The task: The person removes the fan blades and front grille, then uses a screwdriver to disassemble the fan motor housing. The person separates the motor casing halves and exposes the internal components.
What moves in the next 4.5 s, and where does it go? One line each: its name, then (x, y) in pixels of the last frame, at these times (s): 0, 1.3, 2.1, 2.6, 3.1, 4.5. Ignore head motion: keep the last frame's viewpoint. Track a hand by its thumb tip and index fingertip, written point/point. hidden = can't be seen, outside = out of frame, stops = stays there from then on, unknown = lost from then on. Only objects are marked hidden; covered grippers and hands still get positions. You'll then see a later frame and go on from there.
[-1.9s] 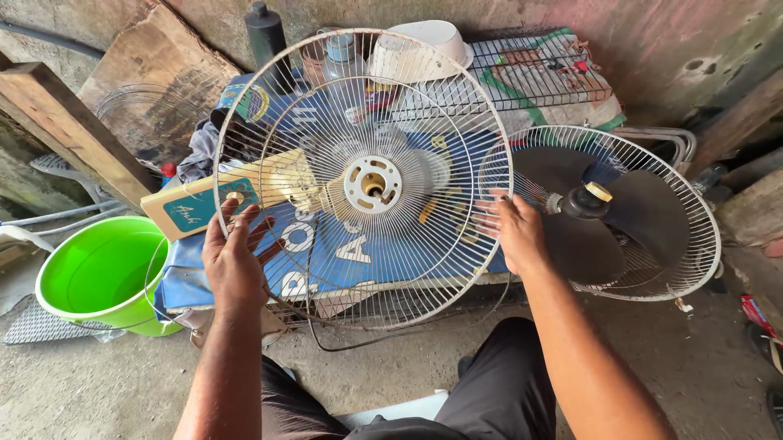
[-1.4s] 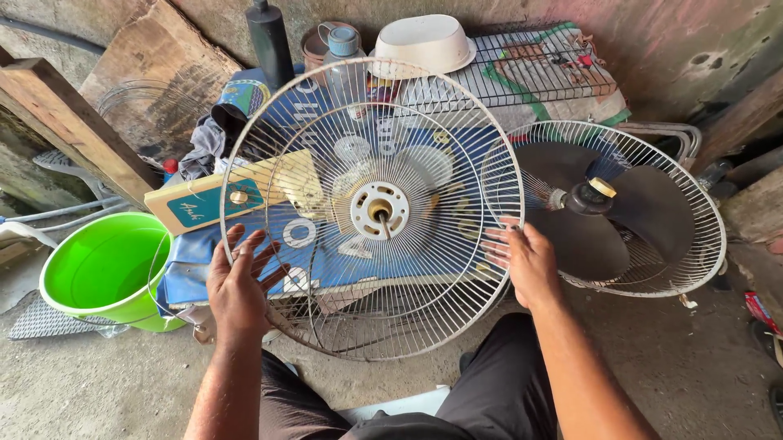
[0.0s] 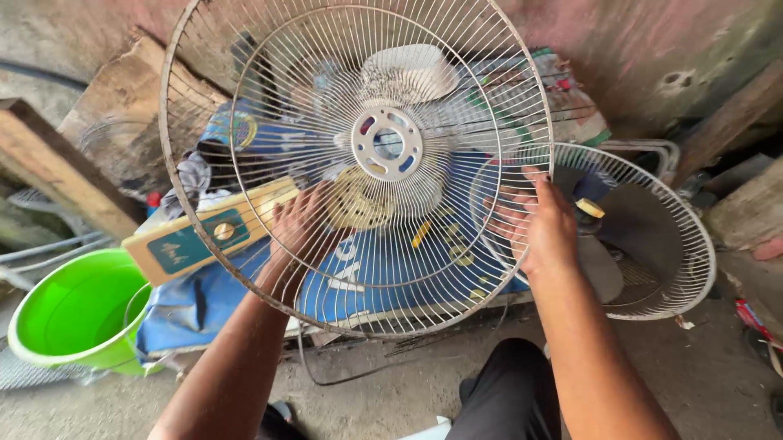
white wire rear fan grille: (373, 147) (603, 196) (612, 203) stops
cream fan body with motor housing: (275, 210) (284, 208) (277, 211) (277, 217) (278, 220) (279, 241)
left hand: (353, 231)/(324, 183) (350, 241)/(327, 186) (353, 247)/(330, 193) (354, 259)/(337, 203) (242, 249)/(212, 223) (235, 272)/(202, 272)
right hand: (541, 178)/(523, 168) (729, 245)/(718, 243) (617, 201)/(676, 171) (358, 225)/(393, 181) (372, 246)/(399, 202) (381, 257)/(395, 216)

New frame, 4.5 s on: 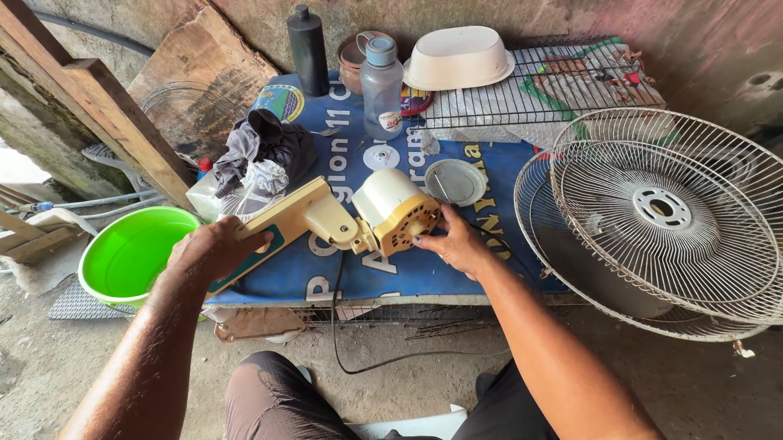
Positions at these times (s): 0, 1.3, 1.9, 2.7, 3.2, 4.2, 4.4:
cream fan body with motor housing: (316, 214) (298, 197) stops
yellow and black screwdriver: hidden (456, 217) (481, 220) (490, 239) (476, 240) (442, 240) (441, 238)
left hand: (271, 239)/(241, 235) (373, 239)/(362, 164) (377, 237)/(362, 165) (378, 234)/(360, 165) (374, 236)/(359, 159) stops
right hand: (414, 241)/(432, 201) (454, 226)/(465, 213) (471, 229)/(486, 226) (488, 248)/(496, 246) (479, 254)/(480, 247) (446, 250)/(446, 240) (447, 249)/(446, 240)

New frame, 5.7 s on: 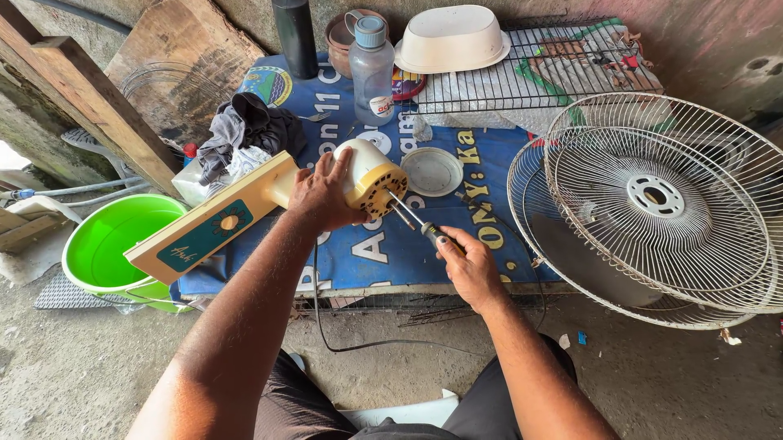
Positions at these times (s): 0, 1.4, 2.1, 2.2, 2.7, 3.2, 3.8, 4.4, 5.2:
left hand: (366, 227)/(348, 149) (364, 228)/(347, 148) (383, 225)/(376, 227) (402, 234)/(405, 245) (428, 236)/(437, 246) (430, 240)/(444, 257) (431, 240)/(445, 255) (433, 246)/(443, 253) (437, 242)/(443, 249)
right hand: (440, 241)/(437, 231) (429, 245)/(434, 222) (436, 242)/(439, 229) (431, 245)/(439, 228) (442, 255)/(453, 234) (443, 271)/(453, 252) (449, 273)/(452, 260) (449, 275)/(454, 263) (449, 277)/(458, 257)

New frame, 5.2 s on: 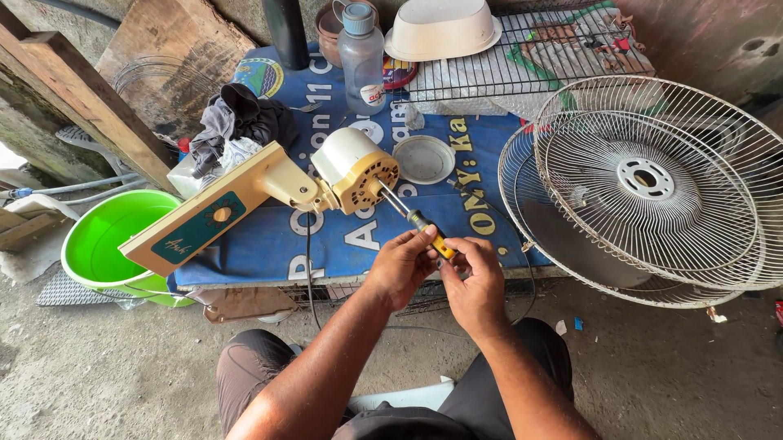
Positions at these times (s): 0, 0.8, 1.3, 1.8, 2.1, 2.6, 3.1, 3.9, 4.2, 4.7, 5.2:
left hand: (430, 228)/(436, 234) (426, 235)/(437, 235) (426, 227)/(433, 236) (419, 230)/(432, 234) (423, 232)/(430, 234) (425, 229)/(432, 232) (425, 229)/(434, 232) (415, 233)/(423, 242) (361, 187)/(376, 171) (369, 185)/(383, 174) (371, 185)/(383, 174)
right hand: (442, 262)/(450, 241) (445, 257)/(449, 246) (437, 262)/(436, 241) (441, 259)/(446, 246) (439, 262)/(449, 240) (436, 263)/(445, 241) (435, 264)/(445, 243) (440, 255)/(441, 244) (437, 255)/(443, 237) (437, 252)/(443, 235) (459, 247)/(457, 237)

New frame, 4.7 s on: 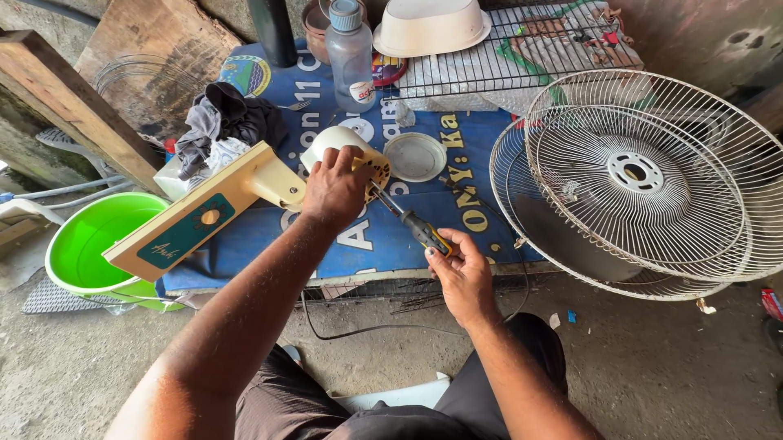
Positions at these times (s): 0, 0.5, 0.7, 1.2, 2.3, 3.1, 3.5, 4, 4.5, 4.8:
cream fan body with motor housing: (262, 178) (261, 180) (262, 177) (261, 178) (261, 177) (258, 177) (260, 177) (260, 177) (258, 182) (240, 181)
yellow and black screwdriver: (412, 221) (421, 226) (443, 225) (441, 233) stops
left hand: (359, 185)/(373, 174) (361, 185)/(373, 174) (360, 179)/(372, 172) (363, 182)/(376, 179) (363, 177)/(373, 169) (378, 182)/(385, 175) (367, 227)/(365, 222) (340, 211)/(323, 182) (323, 205)/(321, 149) (316, 203)/(326, 162)
right hand: (429, 252)/(435, 234) (450, 247)/(449, 237) (475, 252)/(469, 247) (470, 251)/(467, 246) (468, 249)/(465, 248) (466, 247)/(463, 245) (467, 249)/(464, 246) (472, 247)/(466, 249) stops

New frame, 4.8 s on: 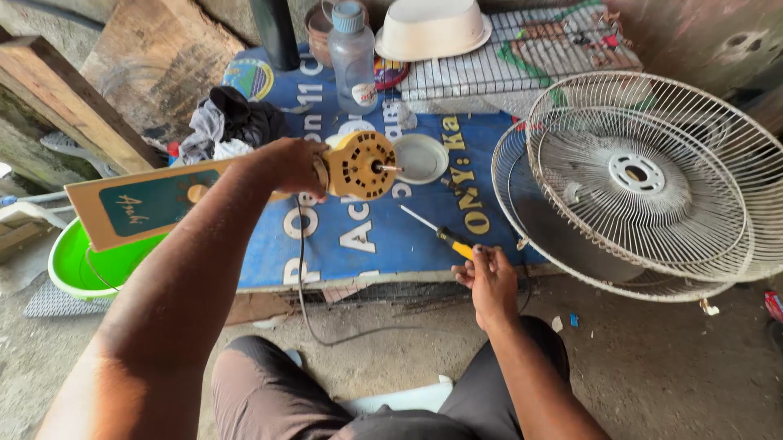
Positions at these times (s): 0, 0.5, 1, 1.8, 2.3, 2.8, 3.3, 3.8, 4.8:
cream fan body with motor housing: (245, 181) (264, 186) (242, 177) (241, 181) (237, 183) (238, 185) (236, 185) (238, 184) (245, 183)
yellow and black screwdriver: (445, 235) (446, 236) (446, 239) (472, 172) (396, 141) (391, 132) (388, 127) (368, 120) (375, 131)
left hand: (320, 204)/(330, 163) (315, 190)/(326, 147) (332, 200)/(327, 150) (352, 203)/(347, 136) (353, 194)/(352, 156) (354, 194)/(352, 157) (355, 189)/(352, 159) (356, 171)/(352, 160) (350, 170)/(348, 160)
right hand: (477, 248)/(471, 255) (479, 251)/(472, 260) (478, 252)/(473, 262) (518, 184)/(520, 162) (416, 137)/(418, 111) (409, 122)/(410, 101) (397, 109)/(408, 99) (368, 112)/(389, 93) (383, 107)/(407, 100)

